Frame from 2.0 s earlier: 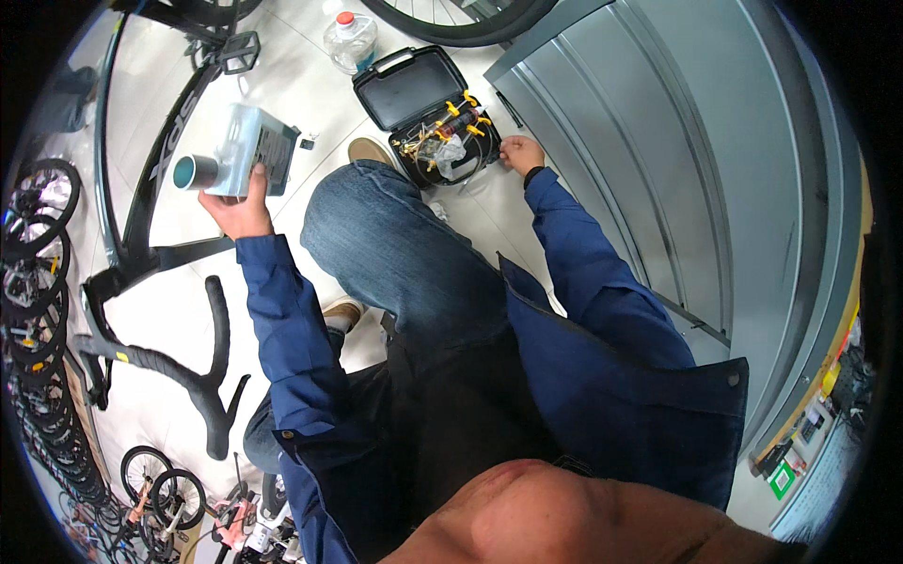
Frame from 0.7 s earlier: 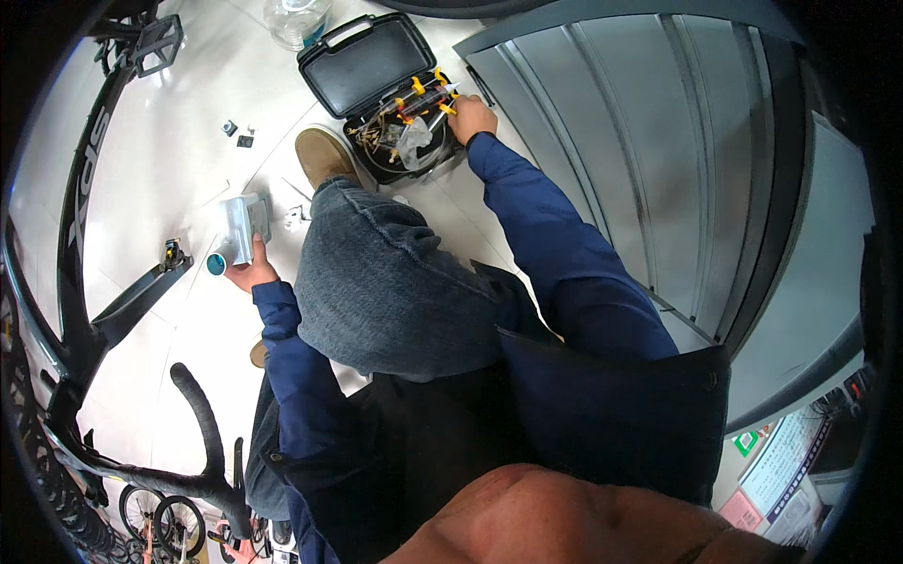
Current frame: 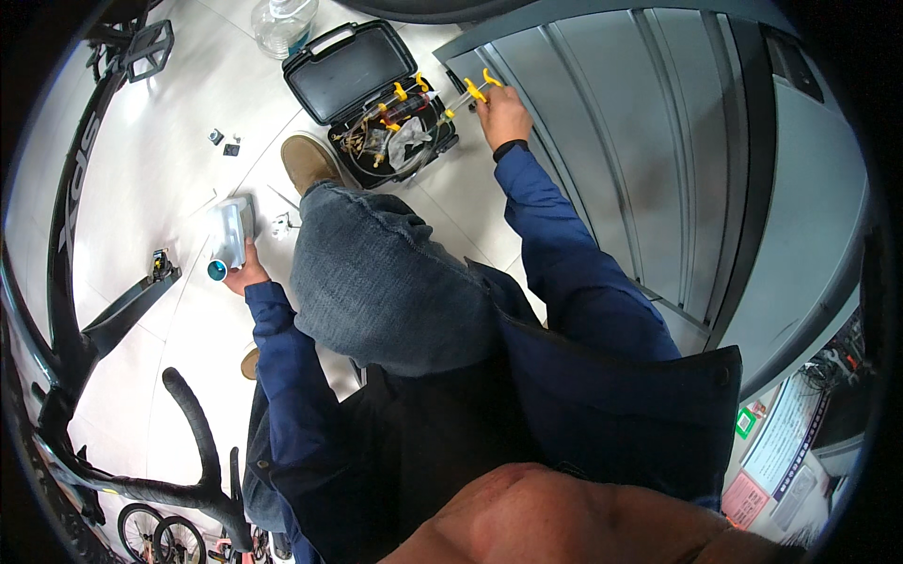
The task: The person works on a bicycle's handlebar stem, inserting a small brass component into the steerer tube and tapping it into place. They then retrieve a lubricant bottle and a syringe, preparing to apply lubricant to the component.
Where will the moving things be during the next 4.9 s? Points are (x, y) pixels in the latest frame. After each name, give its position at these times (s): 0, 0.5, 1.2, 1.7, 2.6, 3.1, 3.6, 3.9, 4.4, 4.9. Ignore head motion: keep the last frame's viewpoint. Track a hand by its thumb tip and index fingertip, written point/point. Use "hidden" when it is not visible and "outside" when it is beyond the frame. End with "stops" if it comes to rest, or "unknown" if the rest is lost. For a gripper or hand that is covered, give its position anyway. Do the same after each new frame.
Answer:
syringe with yellow handles: (463, 99) (417, 66) (253, 395) (290, 356) (244, 290) (244, 289) (246, 292) (247, 287) (253, 289) (257, 289)
left hand: (250, 239)/(220, 244) (258, 267)/(232, 277) (239, 327)/(185, 280) (246, 293)/(243, 256) (250, 243)/(256, 224) (249, 243)/(256, 226) (250, 243)/(256, 226) (253, 245)/(260, 228) stops
right hand: (479, 103)/(489, 100) (439, 64)/(447, 64) (282, 275)/(290, 260) (321, 283)/(290, 275) (257, 209)/(263, 229) (259, 207)/(267, 227) (260, 228)/(266, 233) (271, 233)/(273, 229) (272, 243)/(270, 235) (278, 247)/(275, 236)

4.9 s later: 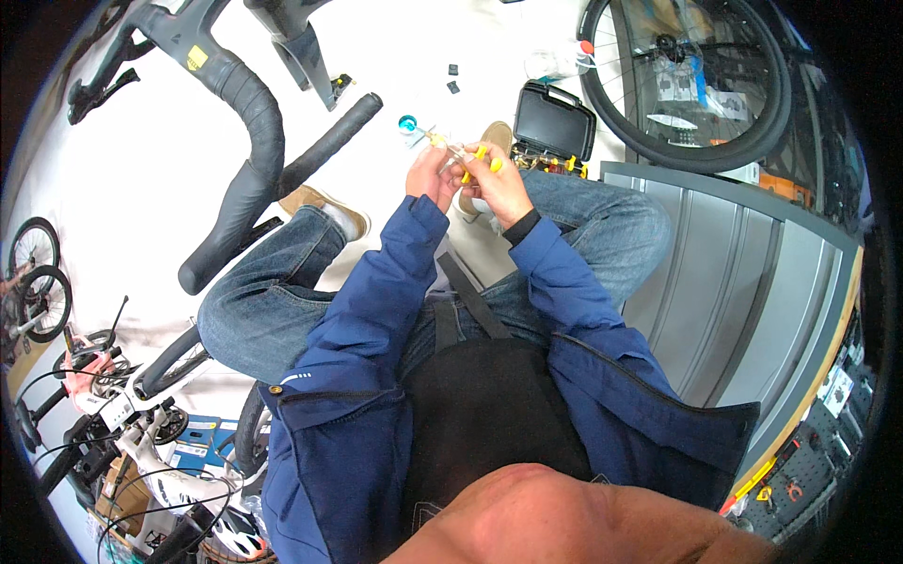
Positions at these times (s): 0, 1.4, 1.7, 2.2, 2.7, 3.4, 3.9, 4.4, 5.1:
syringe with yellow handles: (454, 152) (425, 181) (406, 190) (380, 209) (372, 203) (375, 179) (369, 181) (392, 210) (408, 210)
left hand: (437, 146)/(448, 143) (421, 164)/(426, 151) (405, 170)/(411, 155) (386, 183)/(398, 169) (382, 169)/(395, 165) (387, 148)/(401, 151) (380, 148)/(395, 152) (401, 186)/(409, 177) (417, 191)/(424, 180)
right hand: (467, 156)/(464, 151) (467, 199)/(477, 168) (607, 175)/(622, 142) (598, 242)/(603, 237) (539, 262)/(542, 260) (541, 273)/(545, 272) (536, 269)/(538, 268) (580, 232)/(583, 226) (531, 103)/(532, 91)

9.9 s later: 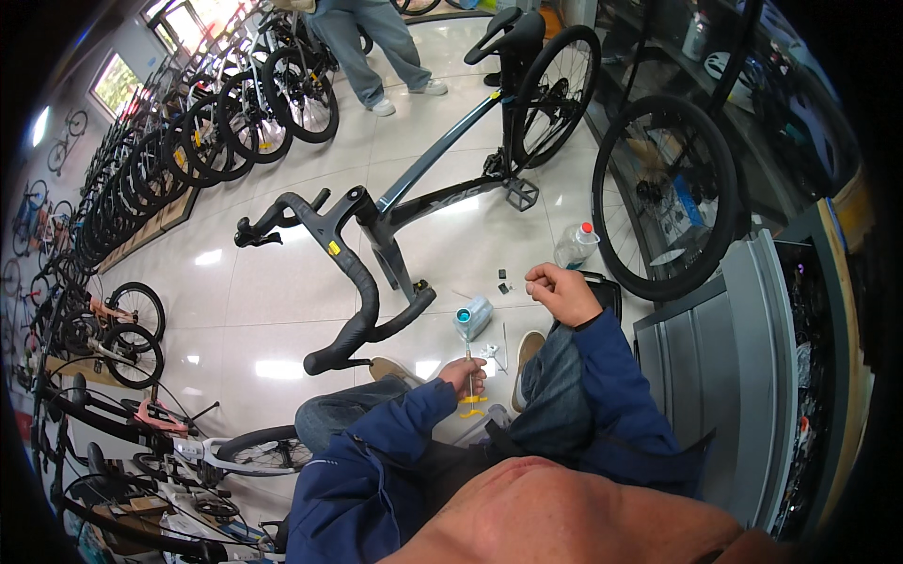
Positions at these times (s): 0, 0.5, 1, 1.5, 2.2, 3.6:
right hand: (529, 288)/(530, 281) (530, 288)/(530, 281) (532, 287)/(532, 280) (533, 288)/(531, 280) (533, 288)/(532, 280) (474, 320)/(476, 298)

